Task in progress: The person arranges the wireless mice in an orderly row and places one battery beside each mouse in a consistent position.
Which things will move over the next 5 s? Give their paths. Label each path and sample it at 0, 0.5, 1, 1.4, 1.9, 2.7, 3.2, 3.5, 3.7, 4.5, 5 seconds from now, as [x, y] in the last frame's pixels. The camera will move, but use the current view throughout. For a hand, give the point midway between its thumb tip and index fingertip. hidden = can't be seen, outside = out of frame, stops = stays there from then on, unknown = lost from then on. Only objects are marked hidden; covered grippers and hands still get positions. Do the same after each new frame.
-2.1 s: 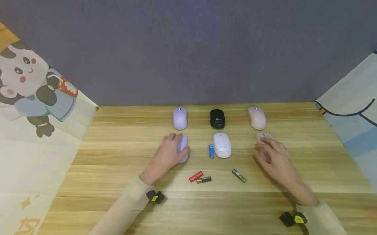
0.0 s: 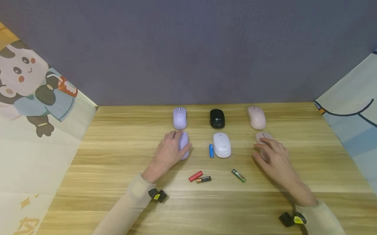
green and black battery: [239, 175] [239, 175] [239, 175] [239, 175] [239, 175] [239, 175] [238, 174] [238, 174] [238, 174] [247, 162] [256, 146]
left hand: [187, 138] [188, 141] [187, 144] stops
right hand: [257, 152] [254, 155] [247, 160] [240, 167] [237, 171] [235, 174] [235, 175] [235, 175] [236, 175] [244, 162] [254, 146]

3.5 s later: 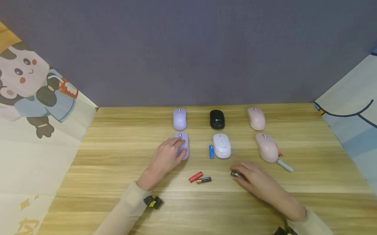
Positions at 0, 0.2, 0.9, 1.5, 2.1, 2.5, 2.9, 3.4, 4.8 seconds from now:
green and black battery: [238, 175] [238, 175] [247, 162] [256, 146] [267, 131] [271, 125] [274, 123] [273, 122] [271, 120]
right hand: [236, 175] [236, 175] [244, 162] [254, 146] [265, 130] [271, 125] [275, 123] [274, 122] [272, 119]

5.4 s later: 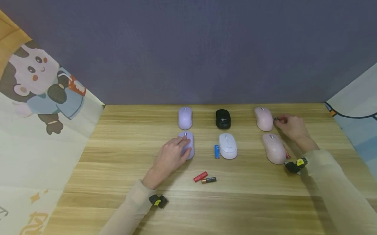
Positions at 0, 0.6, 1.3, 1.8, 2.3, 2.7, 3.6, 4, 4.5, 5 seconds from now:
red battery with white lettering: [287, 154] [287, 154] [287, 154] [287, 154] [287, 154] [287, 154] [287, 151] [288, 150] [289, 147] [282, 135]
right hand: [280, 120] [280, 119] [284, 123] [286, 129] [287, 136] [289, 141] [290, 147] [291, 150] [291, 148] [282, 137]

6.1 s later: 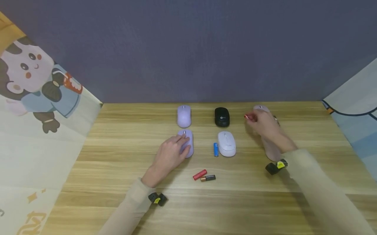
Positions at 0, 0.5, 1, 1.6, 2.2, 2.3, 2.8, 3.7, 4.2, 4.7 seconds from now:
red battery with white lettering: [249, 117] [242, 111] [240, 110] [237, 118] [237, 118] [237, 118] [236, 118] [235, 123] stops
right hand: [250, 117] [242, 113] [239, 113] [237, 118] [237, 119] [237, 119] [237, 119] [240, 124] [243, 132] [246, 139]

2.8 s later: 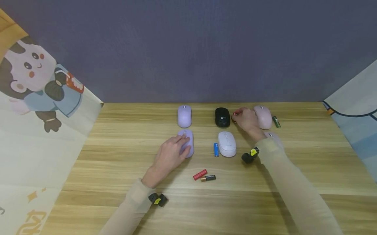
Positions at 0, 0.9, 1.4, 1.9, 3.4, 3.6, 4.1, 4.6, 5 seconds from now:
right hand: [237, 114] [241, 119] [244, 126] [247, 133] [257, 152] stops

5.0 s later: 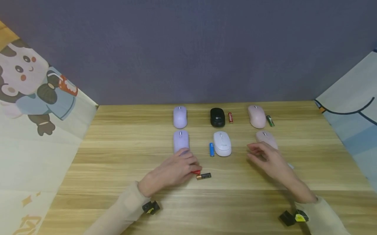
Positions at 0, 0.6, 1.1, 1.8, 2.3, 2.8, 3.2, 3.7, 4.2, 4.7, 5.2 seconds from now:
red battery: [194, 172] [197, 168] [197, 149] [197, 125] [197, 121] stops
left hand: [200, 174] [202, 169] [204, 157] [202, 127] [200, 122] [201, 122] [200, 121] [201, 126] [201, 125] [200, 124] [199, 122]

